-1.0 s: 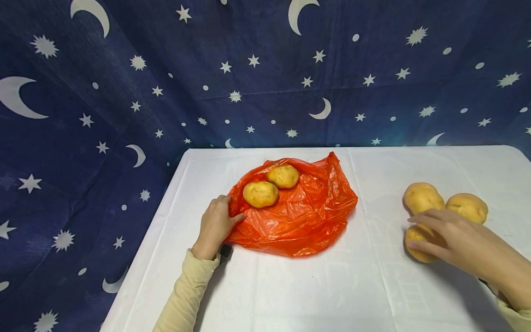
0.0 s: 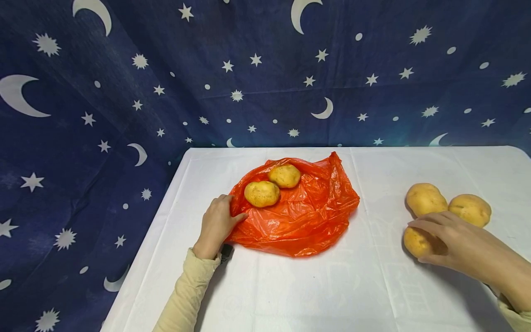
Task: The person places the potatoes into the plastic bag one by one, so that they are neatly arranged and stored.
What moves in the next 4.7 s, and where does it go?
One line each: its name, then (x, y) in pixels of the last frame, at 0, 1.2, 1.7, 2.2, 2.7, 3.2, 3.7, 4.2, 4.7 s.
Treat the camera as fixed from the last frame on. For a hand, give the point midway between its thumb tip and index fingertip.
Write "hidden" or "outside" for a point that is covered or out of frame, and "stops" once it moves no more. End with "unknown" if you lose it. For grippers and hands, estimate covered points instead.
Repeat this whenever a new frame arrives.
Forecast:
yellow potato: (421, 241) (407, 231) (393, 223) (382, 215) (370, 209) (356, 202) (342, 196) (326, 192) (317, 190)
right hand: (420, 246) (405, 235) (391, 228) (378, 219) (365, 212) (351, 206) (337, 199) (322, 194) (312, 192)

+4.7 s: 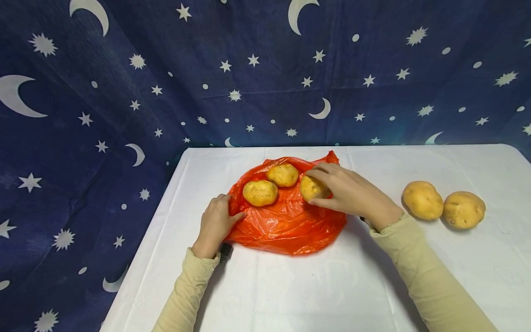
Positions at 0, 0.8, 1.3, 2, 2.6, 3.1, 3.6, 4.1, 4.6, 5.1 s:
right hand: (310, 190) (304, 190) (304, 189) (302, 189) (306, 191) (320, 190) (334, 188) (351, 188) (366, 188) (381, 188)

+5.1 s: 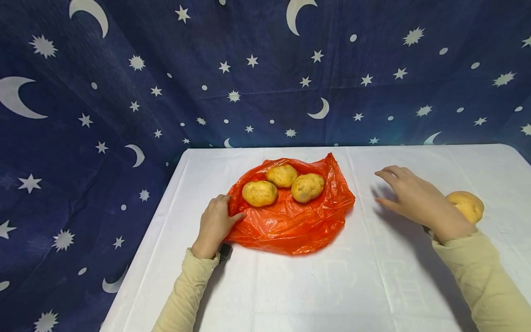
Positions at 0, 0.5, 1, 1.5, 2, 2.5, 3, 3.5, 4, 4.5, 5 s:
yellow potato: (421, 199) (421, 199) (421, 199) (421, 199) (417, 200) (412, 194) (400, 188) (386, 183) (370, 178) (353, 174) (332, 174)
right hand: (380, 187) (393, 188) (402, 188) (411, 190) (411, 193) (405, 190) (393, 187) (380, 182) (363, 178) (346, 173) (325, 175)

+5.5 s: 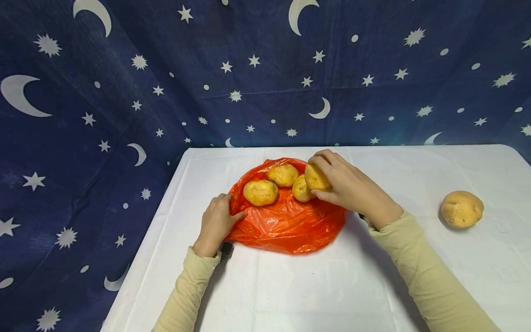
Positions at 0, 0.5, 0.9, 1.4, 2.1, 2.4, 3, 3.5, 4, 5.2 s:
yellow potato: (319, 176) (307, 181) (300, 184) (288, 191) (280, 203) (276, 209) (277, 220) stops
right hand: (313, 178) (301, 182) (293, 186) (282, 193) (274, 207) (270, 212) (270, 225) (269, 225) (271, 223) (319, 209)

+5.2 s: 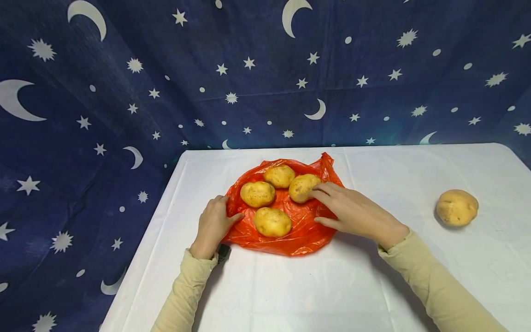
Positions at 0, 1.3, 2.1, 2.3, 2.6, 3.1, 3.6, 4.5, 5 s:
yellow potato: (457, 207) (457, 207) (457, 207) (457, 207) (457, 207) (457, 207) (455, 207) (446, 203) (429, 201)
right hand: (315, 209) (376, 204) (407, 202) (417, 201) (431, 200) (439, 202) (448, 211) (443, 206) (425, 204)

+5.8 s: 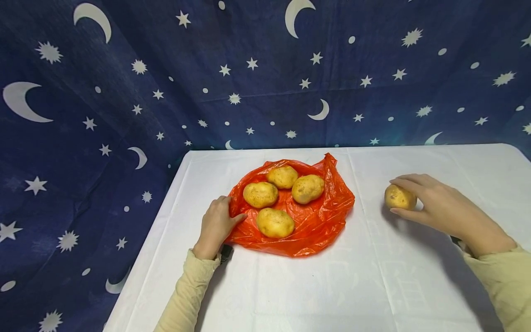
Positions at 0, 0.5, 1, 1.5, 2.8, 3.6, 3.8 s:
yellow potato: (401, 197) (381, 195) (362, 194) (344, 192) (300, 205) (303, 213) (304, 212)
right hand: (397, 199) (378, 198) (359, 197) (342, 193) (298, 208) (300, 213) (302, 214)

